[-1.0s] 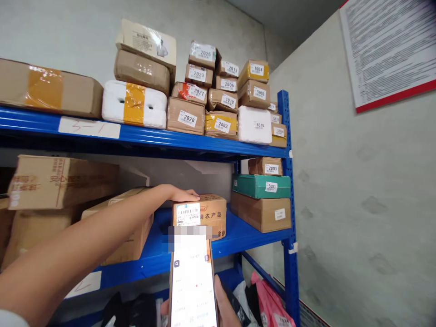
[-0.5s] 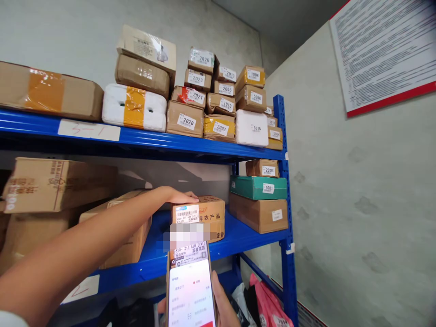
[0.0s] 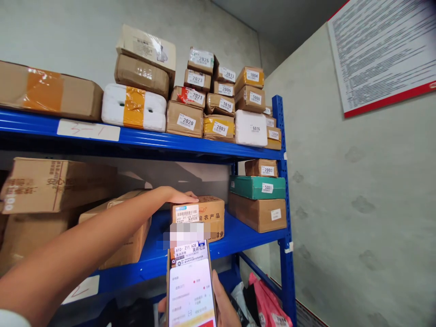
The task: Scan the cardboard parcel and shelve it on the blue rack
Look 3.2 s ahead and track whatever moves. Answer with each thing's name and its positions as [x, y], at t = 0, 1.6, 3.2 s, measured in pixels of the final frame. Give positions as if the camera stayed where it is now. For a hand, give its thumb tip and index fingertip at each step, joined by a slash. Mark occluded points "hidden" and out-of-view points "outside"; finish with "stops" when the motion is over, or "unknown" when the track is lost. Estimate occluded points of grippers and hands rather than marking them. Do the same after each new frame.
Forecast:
brown cardboard parcel with white shipping label: [201, 221] [193, 220] outside
smartphone: [190, 285] [230, 231] hidden
left hand: [199, 201]/[196, 201] [192, 239]/[160, 218] outside
right hand: [217, 267]/[170, 281] [211, 221]/[217, 193] outside/[101, 18]

